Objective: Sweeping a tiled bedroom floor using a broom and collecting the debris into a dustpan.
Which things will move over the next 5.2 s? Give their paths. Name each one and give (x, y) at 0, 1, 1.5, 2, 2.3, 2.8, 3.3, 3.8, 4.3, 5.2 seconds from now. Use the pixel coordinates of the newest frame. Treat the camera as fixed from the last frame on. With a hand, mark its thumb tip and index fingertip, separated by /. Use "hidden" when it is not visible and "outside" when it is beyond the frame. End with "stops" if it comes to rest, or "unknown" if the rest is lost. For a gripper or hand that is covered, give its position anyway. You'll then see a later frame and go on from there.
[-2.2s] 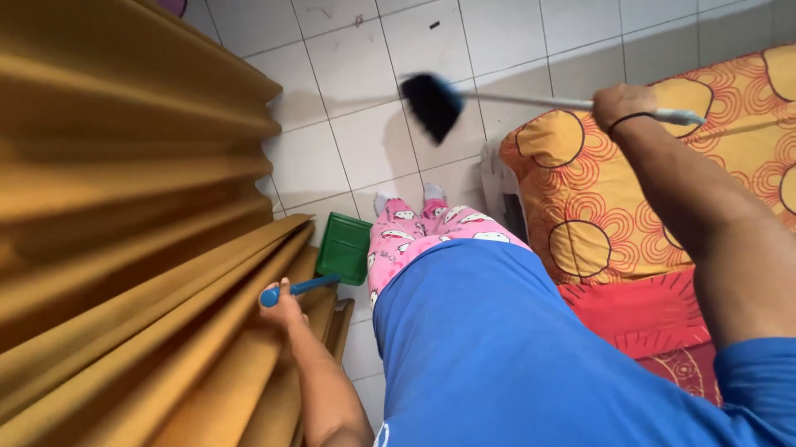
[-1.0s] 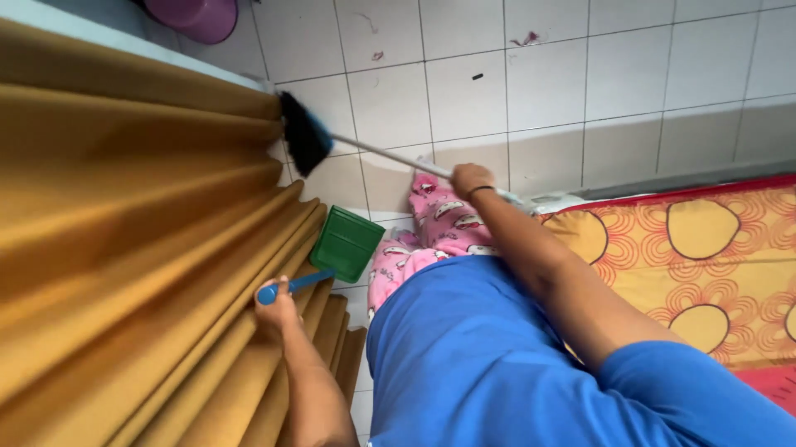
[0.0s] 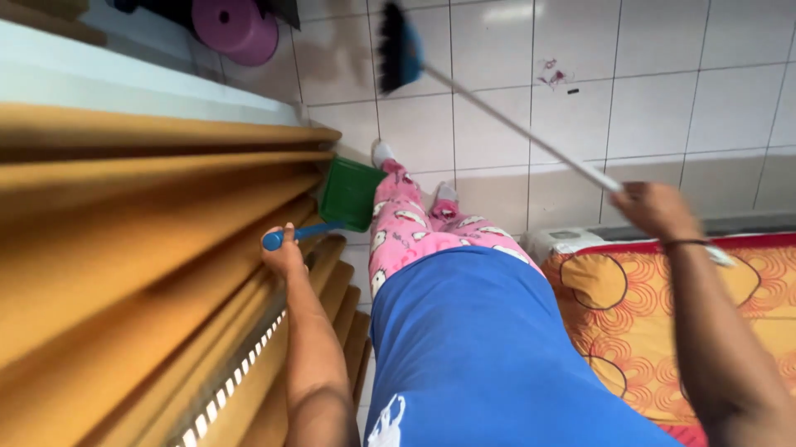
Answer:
broom with black bristles and white handle: (516, 129) (496, 80) (475, 38) outside outside (559, 72) (505, 17) (251, 61) (347, 61) (502, 65)
green dustpan with blue handle: (347, 202) (301, 157) (309, 146) (323, 131) (327, 125) (323, 86) (296, 98) (296, 118) (304, 113) (300, 78)
left hand: (288, 224)/(281, 228) (264, 164)/(249, 169) (275, 157)/(267, 156) (281, 157)/(266, 152) (280, 134)/(266, 132) (283, 84)/(273, 81) (261, 108)/(250, 105) (275, 146)/(260, 141) (258, 133)/(246, 128) (236, 70)/(225, 62)
right hand: (613, 194)/(619, 204) (553, 147)/(570, 161) (560, 116)/(575, 123) (429, 27)/(439, 31) (471, 54)/(482, 65) (596, 153)/(608, 174) (627, 85)/(649, 94) (323, 81)/(332, 85) (422, 100)/(431, 107) (538, 150)/(548, 170)

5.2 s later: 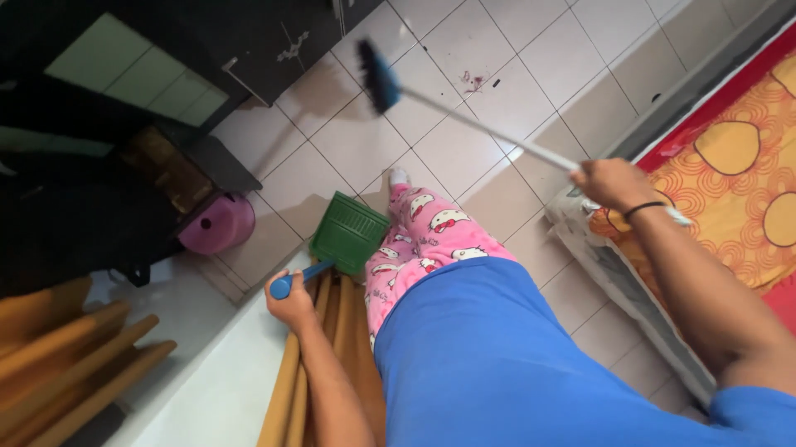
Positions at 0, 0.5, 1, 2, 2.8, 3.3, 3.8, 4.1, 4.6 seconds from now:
broom with black bristles and white handle: (491, 132) (328, 141) (402, 82) (433, 104) (543, 79) (535, 401) (549, 428) (545, 349) outside
green dustpan with blue handle: (345, 241) (329, 201) (357, 168) (359, 65) (396, 43) (500, 135) (659, 264) (646, 325) (663, 352)
left hand: (297, 272)/(286, 273) (300, 252)/(288, 251) (299, 200)/(287, 199) (265, 66)/(254, 63) (303, 27)/(296, 17) (485, 76)/(486, 67) (652, 188)/(657, 180) (702, 241)/(700, 236) (718, 282)/(723, 275)
right hand: (572, 173)/(584, 179) (391, 158)/(398, 160) (470, 100)/(479, 104) (502, 132)/(509, 146) (573, 138)/(577, 152) outside outside (520, 386)/(508, 384) outside

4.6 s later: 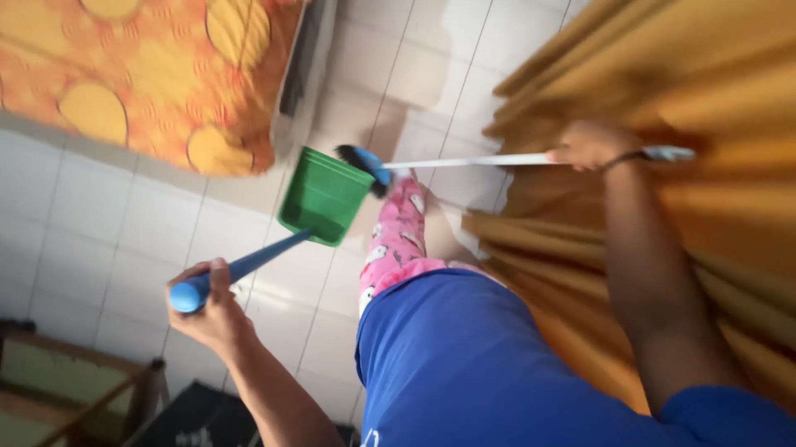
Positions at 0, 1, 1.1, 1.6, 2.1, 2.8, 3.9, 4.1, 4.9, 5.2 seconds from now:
broom with black bristles and white handle: (485, 160) outside outside outside outside outside outside outside outside outside
green dustpan with blue handle: (321, 205) outside outside outside outside outside outside outside outside outside
left hand: (217, 261)/(207, 269) outside outside outside outside outside outside outside outside outside
right hand: (548, 158)/(580, 173) outside outside outside outside outside outside outside outside outside

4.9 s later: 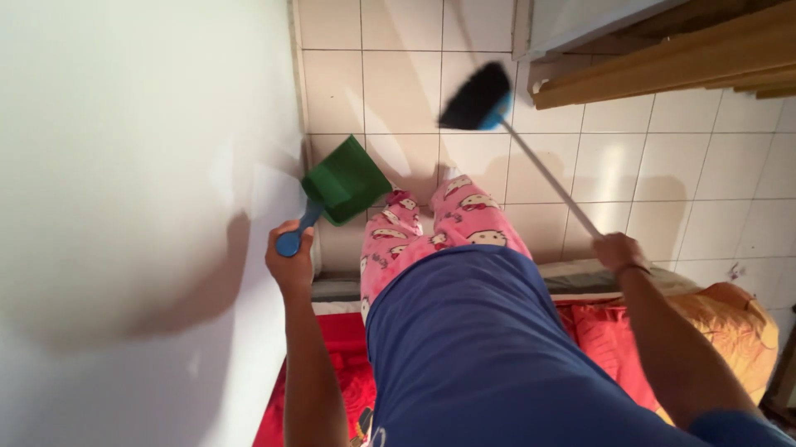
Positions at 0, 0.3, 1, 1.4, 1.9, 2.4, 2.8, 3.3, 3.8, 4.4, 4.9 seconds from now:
broom with black bristles and white handle: (541, 168) (534, 167) (534, 189) (654, 255) (444, 159) (513, 162) (620, 219) (440, 96) (482, 21) (534, 143) (611, 192)
green dustpan with blue handle: (340, 186) (346, 198) (375, 218) (399, 212) (389, 181) (365, 149) (369, 112) (375, 106) (388, 89) outside outside
left hand: (312, 229)/(297, 228) (316, 233)/(304, 227) (316, 254)/(305, 252) (329, 235)/(320, 232) (326, 188)/(316, 182) (299, 152)/(289, 144) (307, 117)/(299, 107) (317, 106)/(307, 96) (309, 82)/(297, 74) outside outside
right hand: (603, 256)/(605, 260) (620, 262)/(619, 274) (601, 255)/(600, 256) (705, 350)/(695, 349) (501, 230)/(501, 234) (556, 249)/(554, 255) (648, 306)/(636, 309) (496, 178)/(504, 180) (518, 83)/(515, 91) (527, 228)/(518, 238) (567, 253)/(561, 259)

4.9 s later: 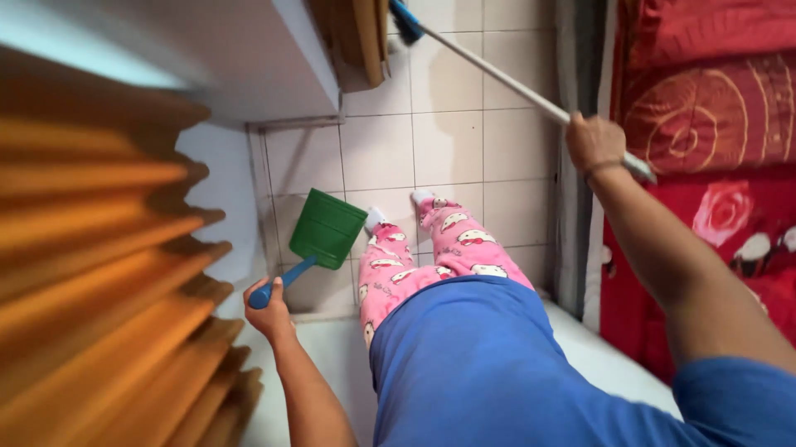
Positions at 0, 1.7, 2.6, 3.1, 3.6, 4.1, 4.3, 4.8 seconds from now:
broom with black bristles and white handle: (504, 78) (634, 353) (559, 55) (558, 160) (546, 82) outside (595, 115) (580, 43)
green dustpan with blue handle: (323, 236) (430, 189) (443, 130) (411, 108) (455, 102) (470, 103) (482, 86) (520, 25)
left hand: (280, 279)/(268, 281) (379, 184)/(372, 174) (393, 123)/(388, 110) (387, 102)/(379, 90) (400, 118)/(389, 108) (428, 113)/(417, 104) (446, 91)/(435, 80) (472, 76)/(464, 67)
right hand: (573, 130)/(578, 132) (690, 417)/(687, 430) (551, 124)/(550, 134) (585, 245)/(576, 257) (553, 146)/(549, 160) (627, 65)/(617, 79) (636, 195)/(627, 206) (599, 115)/(606, 134)

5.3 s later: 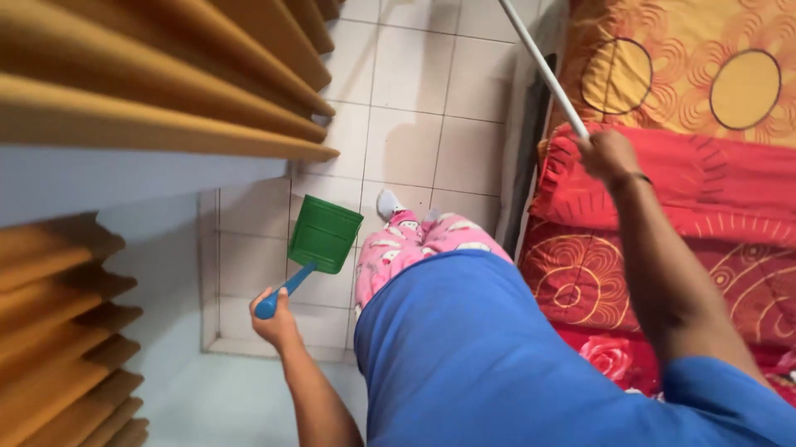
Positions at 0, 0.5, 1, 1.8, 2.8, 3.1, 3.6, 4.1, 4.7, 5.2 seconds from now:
broom with black bristles and white handle: (541, 62) (424, 151) (458, 74) outside outside outside outside outside outside outside
green dustpan with blue handle: (321, 242) (346, 247) (360, 202) (385, 152) (362, 74) (356, 56) outside outside outside outside
left hand: (284, 289)/(271, 289) (298, 264)/(285, 267) (322, 249)/(313, 255) (338, 196)/(329, 202) (317, 89)/(305, 90) (318, 68)/(308, 68) (327, 1)/outside outside outside outside
right hand: (576, 139)/(586, 155) (517, 161)/(507, 157) (541, 57)/(539, 60) outside outside outside outside outside outside outside

